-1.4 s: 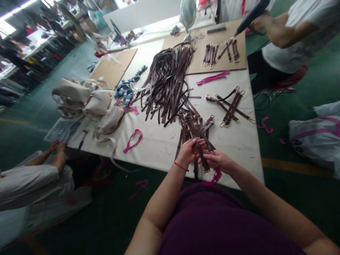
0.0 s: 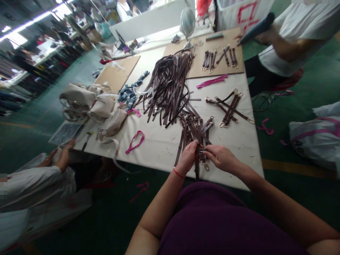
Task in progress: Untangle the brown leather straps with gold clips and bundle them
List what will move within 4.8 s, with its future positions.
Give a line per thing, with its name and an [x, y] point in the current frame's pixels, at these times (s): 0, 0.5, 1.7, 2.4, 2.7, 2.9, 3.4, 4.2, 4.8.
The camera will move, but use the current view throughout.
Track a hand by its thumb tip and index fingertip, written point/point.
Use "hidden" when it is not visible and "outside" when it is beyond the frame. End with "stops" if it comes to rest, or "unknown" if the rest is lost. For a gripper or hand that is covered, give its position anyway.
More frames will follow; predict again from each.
brown leather strap with gold clips: [199, 154] [201, 154] [203, 153] [205, 153] [206, 151] [205, 152] [206, 151] [203, 153] [203, 154]
small tool with pink ribbon: hidden hidden hidden hidden [225, 165] [225, 168] [223, 174] [227, 180] [234, 183]
left hand: [198, 141]/[201, 147] [202, 142]/[205, 147] [203, 143]/[207, 146] [204, 142]/[208, 145] [204, 141]/[208, 145] [202, 140]/[206, 144] [196, 139]/[200, 141] [191, 142]/[189, 142] [180, 140]/[182, 137]
right hand: [204, 153]/[205, 155] [205, 154]/[206, 156] [207, 154]/[208, 158] [208, 154]/[209, 158] [214, 142]/[213, 150] [211, 148]/[209, 146] [211, 151]/[204, 153] [212, 158]/[205, 164] [219, 166]/[215, 164]

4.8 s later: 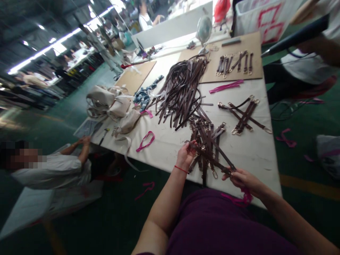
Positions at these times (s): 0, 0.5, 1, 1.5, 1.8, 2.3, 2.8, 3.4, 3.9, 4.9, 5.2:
brown leather strap with gold clips: [211, 160] [207, 160] [199, 163] [199, 159] [202, 161] [203, 161] [203, 159] [208, 156] [241, 109] [240, 112] [240, 112]
brown leather strap with gold clips: [225, 158] [224, 159] [223, 157] hidden hidden hidden hidden [227, 157] [227, 157] [212, 165] [211, 161]
small tool with pink ribbon: [245, 195] [246, 201] [243, 189] [234, 180] [228, 174] [218, 164] [223, 169] [226, 179] [250, 131] [230, 193] [229, 190]
left hand: [189, 144]/[191, 141] [189, 144]/[184, 138] [189, 142]/[188, 142] [200, 147]/[200, 147] [203, 147]/[204, 147] [205, 147]/[206, 148] [204, 148]/[203, 148] [197, 143]/[203, 146] [194, 155]/[195, 157] [207, 150]/[207, 147] [209, 151]/[209, 149]
right hand: [229, 175]/[224, 172] [228, 179]/[224, 179] [232, 163]/[229, 165] [210, 150]/[210, 147] [204, 150]/[205, 150] [207, 148]/[207, 147] [213, 148]/[214, 148] [211, 157]/[210, 159] [243, 115]/[244, 112] [214, 171]/[215, 172] [214, 170]/[215, 170]

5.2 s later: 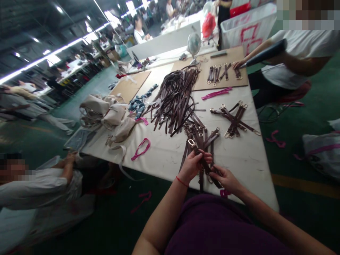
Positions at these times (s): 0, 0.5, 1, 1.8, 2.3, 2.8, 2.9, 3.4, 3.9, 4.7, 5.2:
brown leather strap with gold clips: [206, 164] [200, 164] [203, 164] [206, 161] [207, 161] [205, 166] [207, 168] [197, 158] [198, 162] [194, 164] [192, 162]
small tool with pink ribbon: [224, 193] [225, 180] hidden hidden hidden [225, 168] [225, 176] [225, 183] [224, 190] [227, 190] [219, 187]
left hand: [203, 155]/[203, 153] [199, 153]/[202, 155] [204, 153]/[207, 157] [208, 151]/[211, 155] [208, 152]/[210, 156] [201, 147]/[202, 156] [195, 145]/[195, 154] [185, 148]/[187, 144] [186, 150]/[189, 144] [188, 156]/[187, 150] unknown
right hand: [209, 173]/[210, 174] [214, 161]/[213, 164] [208, 154]/[208, 154] [211, 152]/[211, 153] [211, 151]/[211, 155] [213, 149]/[212, 149] [208, 161]/[206, 157] [210, 173]/[204, 167] [206, 172]/[206, 173] [209, 178]/[211, 181] unknown

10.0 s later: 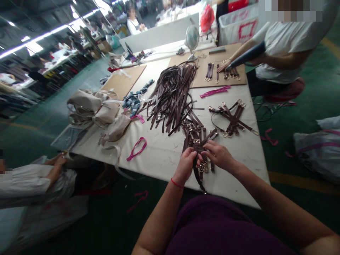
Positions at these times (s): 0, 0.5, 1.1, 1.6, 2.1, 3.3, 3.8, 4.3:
brown leather strap with gold clips: [196, 168] [198, 164] [199, 165] [198, 164] [199, 166] [193, 158] stops
small tool with pink ribbon: hidden [213, 163] [213, 165] [221, 170] [227, 191] [204, 165] hidden hidden
right hand: [202, 152]/[203, 152] [204, 153]/[207, 154] [205, 153]/[208, 155] [210, 148]/[210, 149] [206, 177]/[204, 176] [194, 153]/[192, 150] stops

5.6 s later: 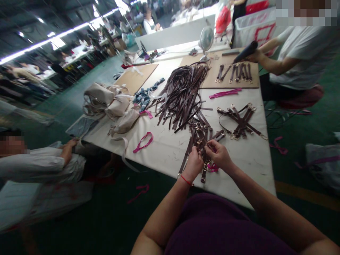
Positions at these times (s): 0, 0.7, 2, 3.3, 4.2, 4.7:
brown leather strap with gold clips: [202, 152] [202, 159] [196, 158] [199, 155] [209, 160] [209, 161]
small tool with pink ribbon: [213, 168] [217, 166] [228, 185] [227, 190] [223, 176] [224, 175]
left hand: [200, 152]/[201, 151] [207, 149]/[207, 151] [178, 143]/[181, 144] [202, 149]/[197, 152] [207, 154]/[206, 156] [208, 155]/[206, 156]
right hand: [204, 148]/[205, 149] [210, 143]/[210, 149] [209, 166]/[204, 164] [209, 162]/[207, 167] [213, 160]/[210, 163] [213, 161]/[213, 165]

